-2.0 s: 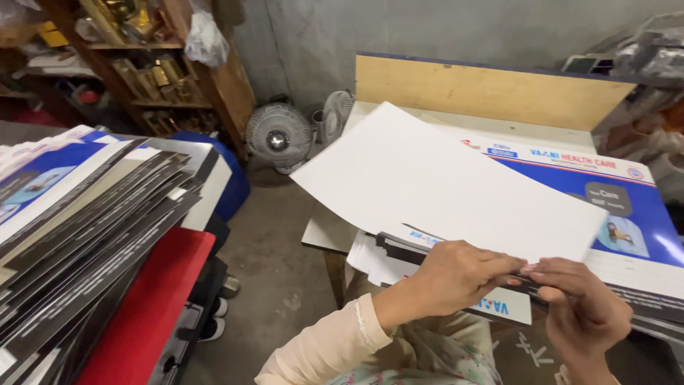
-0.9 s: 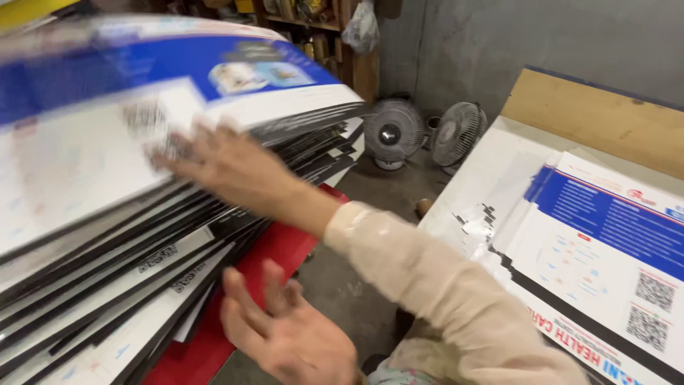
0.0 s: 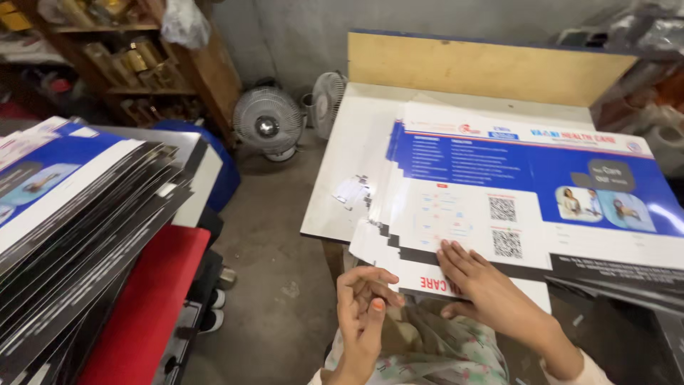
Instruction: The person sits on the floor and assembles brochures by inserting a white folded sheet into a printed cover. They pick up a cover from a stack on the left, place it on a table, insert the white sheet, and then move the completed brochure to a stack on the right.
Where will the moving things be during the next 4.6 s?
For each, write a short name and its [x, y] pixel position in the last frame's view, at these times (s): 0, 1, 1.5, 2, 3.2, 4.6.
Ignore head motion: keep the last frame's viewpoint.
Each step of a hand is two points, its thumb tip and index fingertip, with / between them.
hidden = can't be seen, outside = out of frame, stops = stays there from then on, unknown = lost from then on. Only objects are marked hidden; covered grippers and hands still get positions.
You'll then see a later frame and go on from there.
printed health care folder sheet: [524, 203] [443, 134] [457, 139] [458, 145] [536, 129] [534, 131]
left hand: [378, 298]/[374, 274] [439, 225]/[459, 213] [465, 199]/[456, 168] [426, 203]/[419, 169] [437, 225]/[437, 219] [441, 231]/[444, 226]
right hand: [442, 316]/[437, 249] [513, 253]/[527, 236] [485, 204]/[496, 190] [550, 234]/[579, 210] [451, 229]/[446, 224] [450, 226]/[451, 221]

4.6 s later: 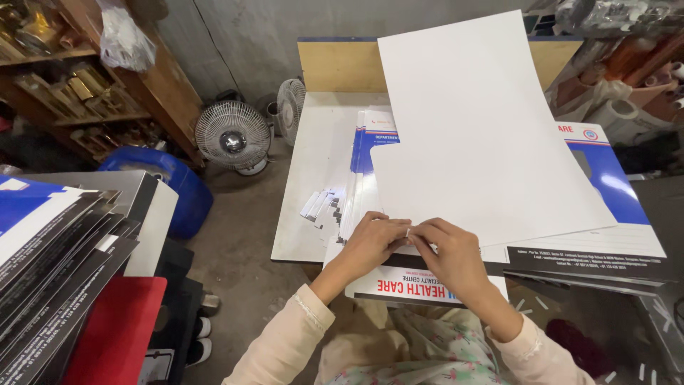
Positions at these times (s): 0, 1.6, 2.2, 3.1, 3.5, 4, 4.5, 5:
printed health care folder sheet: [476, 139] [445, 137] [404, 142] [360, 153] [358, 153] [369, 157] [365, 157] [437, 184]
left hand: [406, 241]/[409, 234] [418, 244]/[412, 242] [434, 235]/[431, 214] [395, 212]/[381, 178] [388, 209]/[392, 183] [451, 242]/[467, 220] [451, 238]/[464, 217] [440, 317]/[458, 260]
right hand: [412, 236]/[413, 231] [631, 344]/[632, 332] [481, 251]/[483, 247] [464, 241]/[504, 205] [440, 251]/[473, 203] [452, 262]/[491, 216] [460, 255]/[494, 213] [470, 322]/[470, 302]

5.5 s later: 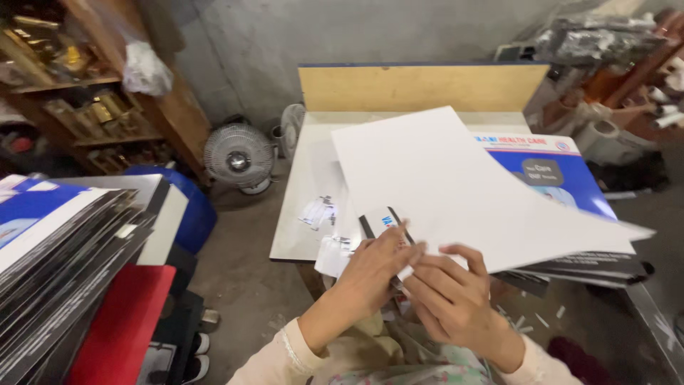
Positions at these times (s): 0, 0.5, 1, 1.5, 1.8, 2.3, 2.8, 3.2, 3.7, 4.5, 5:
printed health care folder sheet: [449, 198] [61, 168] outside [112, 175] stops
printed health care folder sheet: [550, 182] [550, 182] [550, 182] [453, 203] [476, 198] [489, 117] [390, 163] [383, 167] [383, 165] [485, 120] [472, 131]
left hand: [398, 286]/[423, 243] [31, 337]/[35, 289] outside [309, 335]/[302, 303] [407, 333]/[406, 317] [443, 201]/[478, 165] [404, 253]/[382, 242] [425, 213]/[419, 192] [403, 233]/[399, 195] [383, 210]/[389, 192] [408, 242]/[408, 218]
right hand: [414, 288]/[408, 275] [198, 243]/[147, 226] outside [388, 316]/[385, 252] [429, 281]/[419, 261] [551, 232]/[525, 225] [447, 247]/[451, 232] [433, 218]/[436, 188] [504, 242]/[521, 219] [436, 242]/[418, 232] [416, 236]/[423, 222]

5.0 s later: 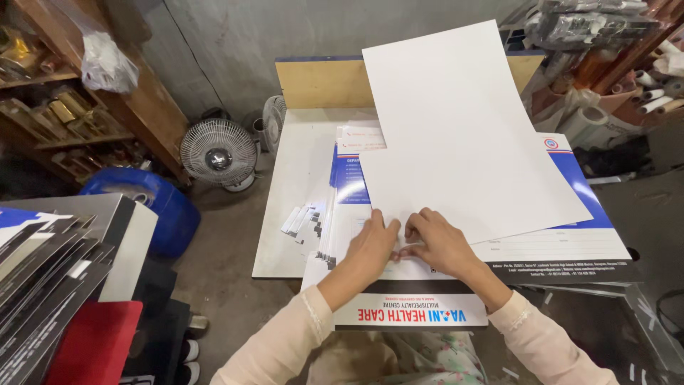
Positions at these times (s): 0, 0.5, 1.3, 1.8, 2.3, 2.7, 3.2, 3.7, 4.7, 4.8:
printed health care folder sheet: [460, 144] [462, 144] [457, 164] [449, 164] [444, 169] [411, 172] [384, 179] [361, 188] [376, 191] [388, 195]
small white tape strip: hidden hidden hidden [391, 252] [570, 294] hidden hidden hidden hidden hidden
left hand: [395, 256]/[394, 231] [394, 281]/[404, 225] [392, 258]/[396, 248] [392, 259]/[397, 249] [403, 262]/[391, 260] [444, 280]/[424, 281] [385, 235]/[375, 214] [384, 239]/[366, 207] [411, 288]/[412, 241] [412, 297]/[408, 241]
right hand: [404, 251]/[410, 235] [406, 258]/[411, 246] [393, 252]/[396, 251] [396, 257]/[394, 250] [598, 298]/[603, 301] [486, 306]/[491, 294] [475, 273]/[479, 269] [488, 267]/[500, 274] [455, 306]/[467, 263] [460, 320]/[464, 282]

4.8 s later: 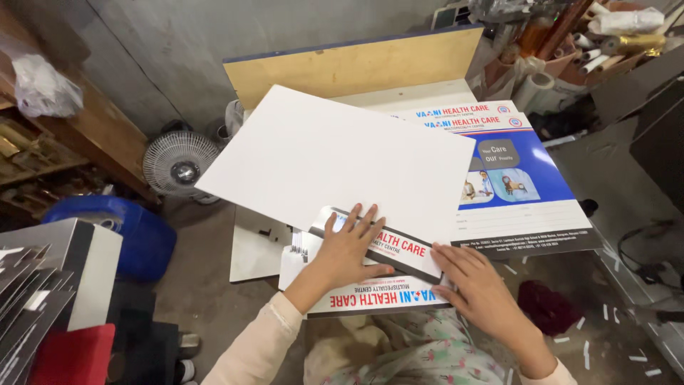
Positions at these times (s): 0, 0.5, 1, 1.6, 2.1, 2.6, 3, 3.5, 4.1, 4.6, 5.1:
printed health care folder sheet: [347, 176] [354, 192] outside outside outside stops
printed health care folder sheet: [508, 187] [508, 187] [508, 187] [508, 187] [508, 187] [406, 220] [405, 109] [331, 169] [342, 156] [343, 161] [357, 134]
left hand: [392, 274]/[382, 221] [406, 253]/[414, 226] outside outside outside [378, 353]/[374, 313] [398, 209]/[399, 168] [366, 245]/[361, 227] [387, 212]/[380, 183] [338, 223]/[345, 198] [282, 163]/[275, 126]
right hand: [438, 288]/[439, 251] [427, 215]/[423, 224] [83, 337]/outside outside [181, 359]/[161, 280] [385, 281]/[376, 266] [487, 216]/[475, 209] [419, 253]/[418, 228] [406, 214]/[405, 180] [477, 259]/[472, 239] [393, 264]/[372, 254]

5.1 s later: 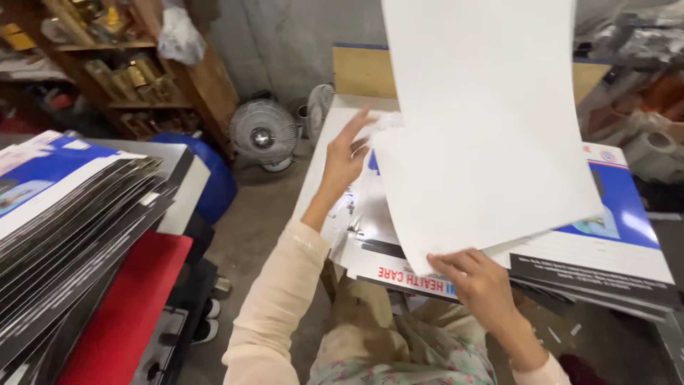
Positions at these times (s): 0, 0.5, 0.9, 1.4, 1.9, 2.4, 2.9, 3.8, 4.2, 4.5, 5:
printed health care folder sheet: [486, 134] [464, 158] [479, 156] [489, 165] [474, 178] [459, 164] [462, 162] [464, 161] [462, 160] [472, 162] [488, 165]
left hand: [371, 153]/[376, 118] [416, 256]/[410, 249] [410, 260]/[393, 224] [406, 289]/[412, 244] [401, 257]/[404, 249] [404, 266]/[407, 259] [402, 268]/[406, 262] stops
right hand: [450, 276]/[432, 261] [425, 255]/[424, 250] [419, 259]/[424, 236] [423, 260]/[427, 252] [424, 256]/[420, 247] [413, 259]/[412, 255] [416, 260]/[413, 254] [411, 260]/[410, 259] stops

